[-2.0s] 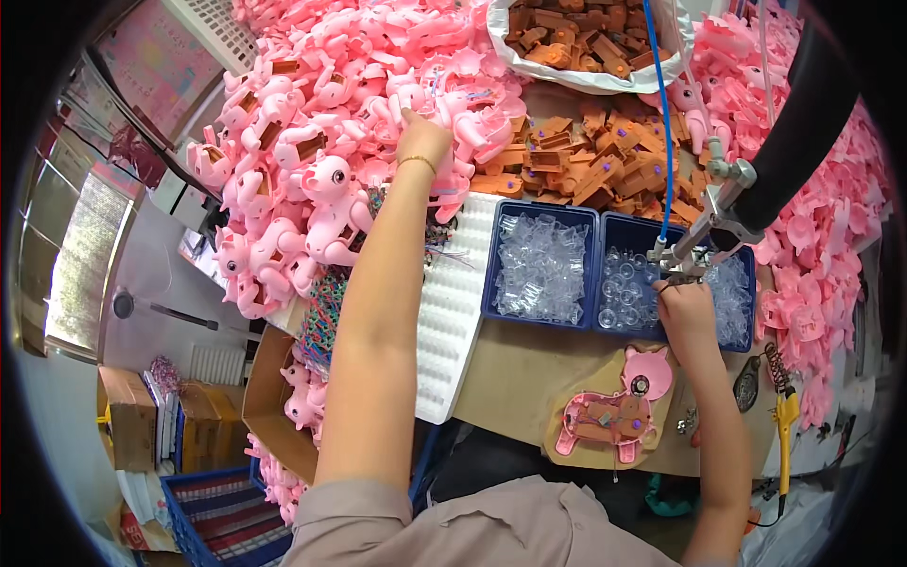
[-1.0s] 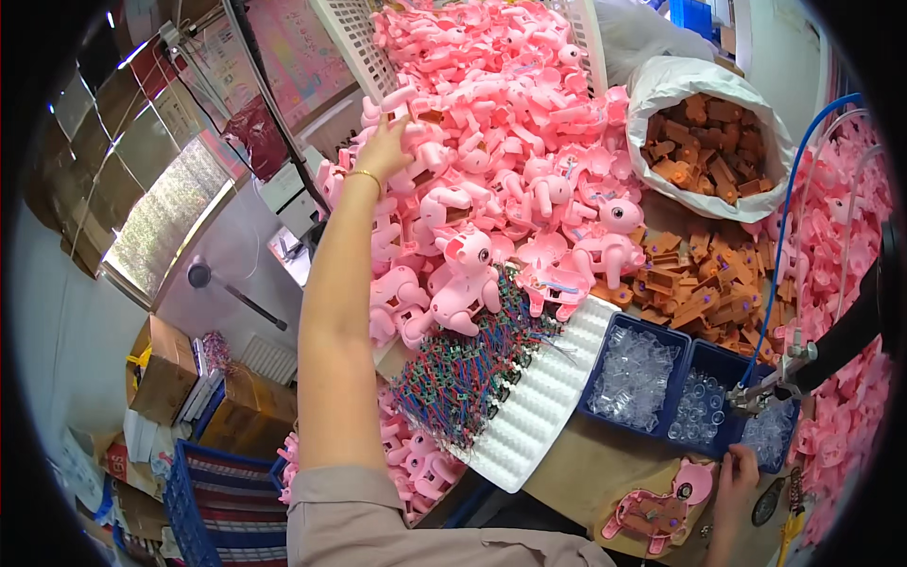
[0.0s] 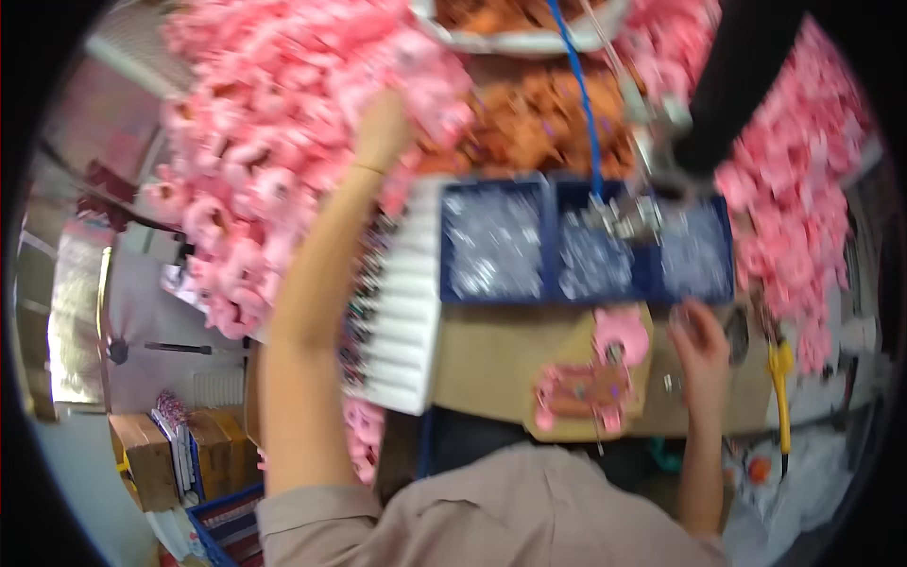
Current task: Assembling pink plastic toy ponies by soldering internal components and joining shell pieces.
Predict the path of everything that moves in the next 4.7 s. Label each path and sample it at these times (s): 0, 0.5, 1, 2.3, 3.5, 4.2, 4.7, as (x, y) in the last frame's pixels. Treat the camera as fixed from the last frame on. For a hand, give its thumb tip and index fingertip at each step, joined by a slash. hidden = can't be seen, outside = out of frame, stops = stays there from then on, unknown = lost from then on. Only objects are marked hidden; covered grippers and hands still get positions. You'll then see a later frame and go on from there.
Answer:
pink pony shell half with legs and blue link: (401, 82) (461, 330) (503, 336) (572, 361) (625, 372) (583, 376) (586, 379)
small clear plastic dome: (680, 318) (635, 398) (633, 397) hidden hidden hidden hidden
left hand: (410, 120)/(399, 99) (442, 368)/(457, 307) (500, 353)/(506, 329) (566, 399)/(559, 372) (565, 407)/(587, 385) (547, 433)/(578, 413) (532, 412)/(540, 385)
right hand: (675, 330)/(685, 300) (632, 411)/(643, 394) (609, 448)/(595, 435) (583, 397)/(591, 390) (620, 397)/(607, 354) (608, 401)/(580, 345) (610, 411)/(578, 357)

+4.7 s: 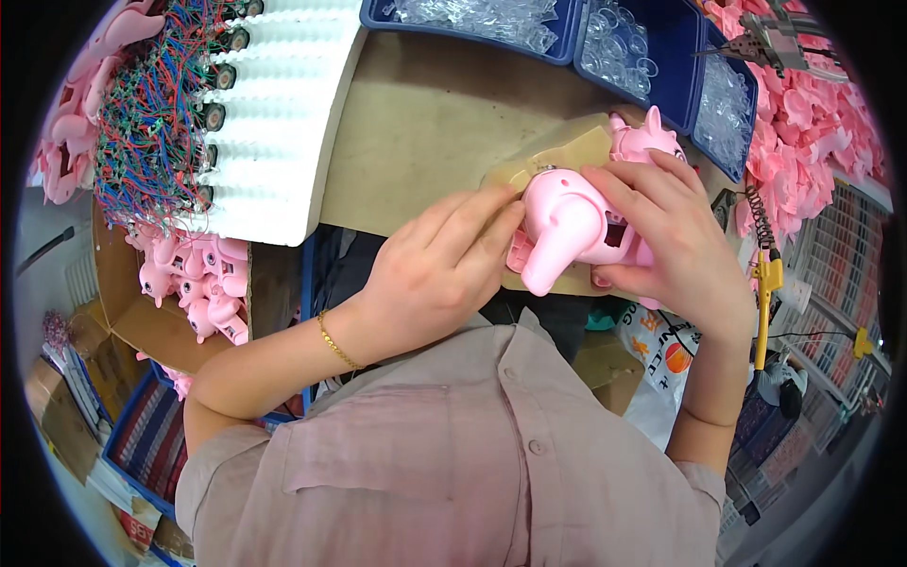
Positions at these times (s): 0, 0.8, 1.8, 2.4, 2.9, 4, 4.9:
pink pony shell half with legs and blue link: (595, 213) (634, 206) (624, 201) (627, 202) (606, 201) (600, 212) (647, 191)
left hand: (493, 250)/(520, 207) (576, 265)/(648, 203) (592, 249)/(625, 202) (582, 257)/(629, 199) (600, 250)/(598, 175) (504, 204)/(513, 184) (547, 246)/(574, 223)
right hand: (615, 268)/(592, 175) (635, 287)/(621, 296) (642, 105)/(640, 114) (715, 94)/(685, 112) (623, 105)/(627, 103) (598, 271)/(597, 189) (656, 220)/(617, 159)

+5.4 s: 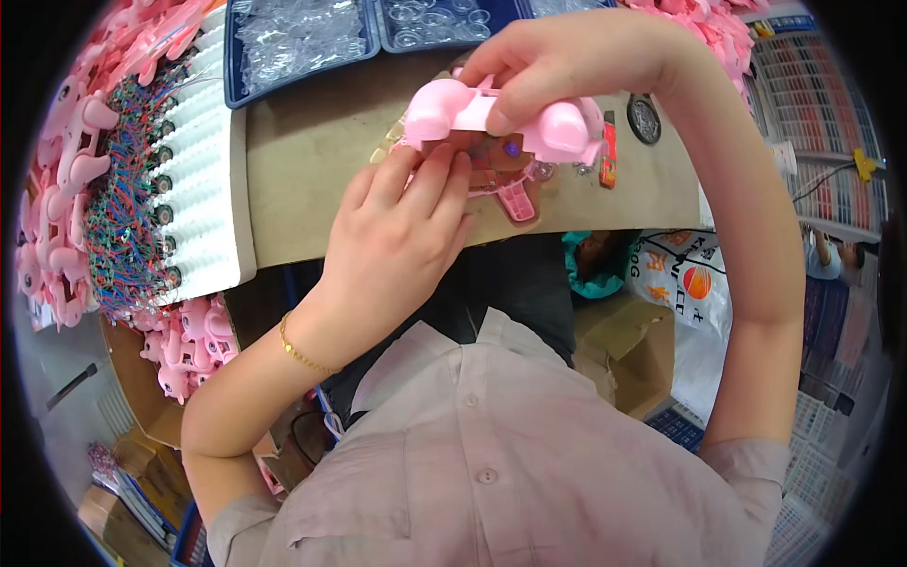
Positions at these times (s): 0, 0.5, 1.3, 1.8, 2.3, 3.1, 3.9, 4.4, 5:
pink pony shell half with legs and blue link: (499, 116) (502, 121) (439, 134) (445, 139) (433, 141) (505, 106) (502, 235) (524, 260) (523, 244)
small round black speaker: hidden hidden hidden hidden hidden (466, 102) (480, 95) (496, 110) (494, 106)
left hand: (448, 214)/(469, 157) (448, 223)/(490, 176) (438, 232)/(486, 185) (442, 235)/(489, 193) (429, 244)/(476, 201) (457, 227)/(495, 180) (475, 255)/(506, 209) (487, 266)/(509, 215) (478, 250)/(526, 200)
right hand: (495, 123)/(477, 112) (495, 131)/(483, 115) (497, 103)/(484, 88) (549, 161)/(543, 157) (487, 134)/(470, 126) (476, 112)/(483, 103) (498, 214)/(498, 151) (503, 119)/(519, 102) unknown

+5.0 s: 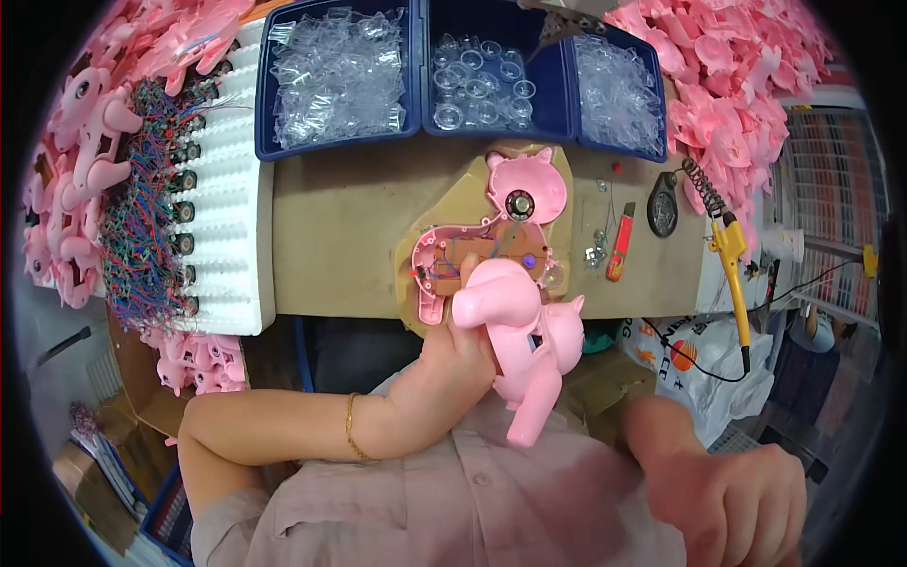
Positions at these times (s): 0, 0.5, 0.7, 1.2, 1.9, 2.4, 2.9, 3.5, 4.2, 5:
pink pony shell half with legs and blue link: (522, 337) (521, 332) (522, 334) (525, 322) (489, 250) (481, 252) (521, 240) (523, 230) (517, 230) (519, 270)
pink pony shell half with brown gearbox: (489, 247) (489, 247) (489, 247) (489, 247) (489, 247) (489, 247) (489, 247) (489, 247) (489, 247) (547, 274)
left hand: (481, 333)/(532, 300) (486, 337)/(515, 292) (480, 341)/(509, 298) (482, 317)/(512, 279) (426, 361)/(444, 343) (435, 282)/(429, 231) (478, 300)/(536, 226) (478, 292)/(512, 226) (496, 291)/(510, 224) (509, 332)/(481, 275)

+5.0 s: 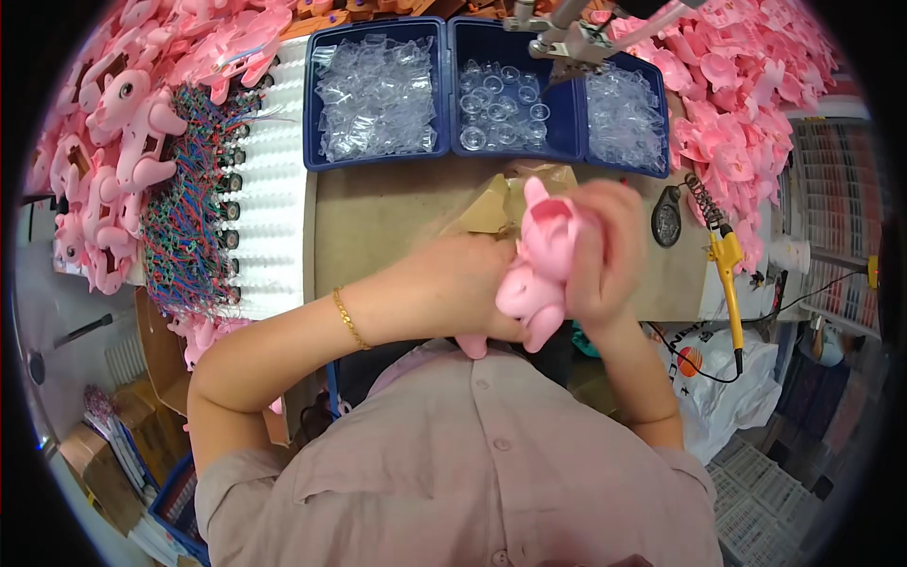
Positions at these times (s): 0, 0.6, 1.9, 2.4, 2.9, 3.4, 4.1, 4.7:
pink pony shell half with legs and blue link: (531, 272) (539, 298) (569, 277) (496, 254) (546, 289) (522, 376) (548, 309) (568, 381)
pink pony shell half with brown gearbox: (556, 276) (530, 331) (579, 311) (470, 312) (496, 286) (473, 376) (476, 297) (516, 340)
small clear plastic dome: hidden hidden hidden (601, 313) (563, 342) (521, 444) (531, 278) (608, 317)
left hand: (522, 325)/(500, 275) (509, 336)/(522, 283) (536, 361)/(511, 250) (507, 371)/(516, 246) (498, 328)/(491, 253) (501, 422)/(511, 364) (481, 224)/(544, 284) (538, 270)/(579, 318)
right hand: (581, 223)/(578, 199) (702, 267)/(603, 261) (717, 234)/(665, 187) (580, 366)/(584, 254) (575, 294)/(524, 265) (546, 400)/(499, 346) (578, 267)/(518, 287) (660, 382)/(554, 293)

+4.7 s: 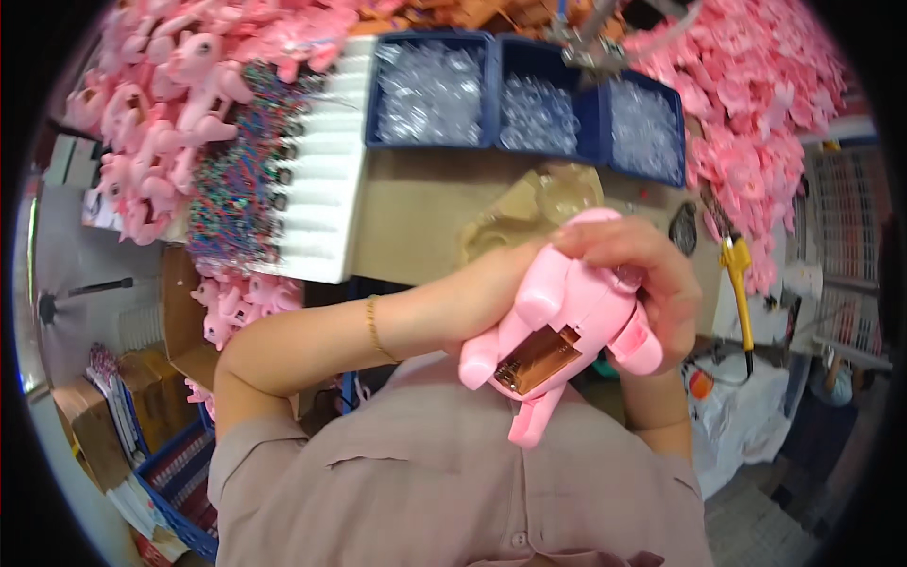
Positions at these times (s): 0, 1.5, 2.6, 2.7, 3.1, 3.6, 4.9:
pink pony shell half with legs and blue link: (592, 333) (176, 341) (196, 327) (196, 328) (202, 332) (200, 339) (207, 322)
pink pony shell half with brown gearbox: (546, 305) (182, 346) (201, 330) (201, 332) (208, 336) (206, 343) (213, 324)
left hand: (570, 235)/(602, 287) (188, 334)/(179, 341) (197, 321)/(208, 314) (198, 320)/(211, 315) (202, 327)/(215, 323) (206, 331)/(210, 338) (198, 310)/(207, 293)
right hand: (673, 314)/(582, 253) (574, 239)/(557, 257) (454, 267)/(453, 281) (452, 266)/(451, 279) (454, 283)/(447, 290) (444, 288)/(443, 294) (448, 289)/(450, 292)

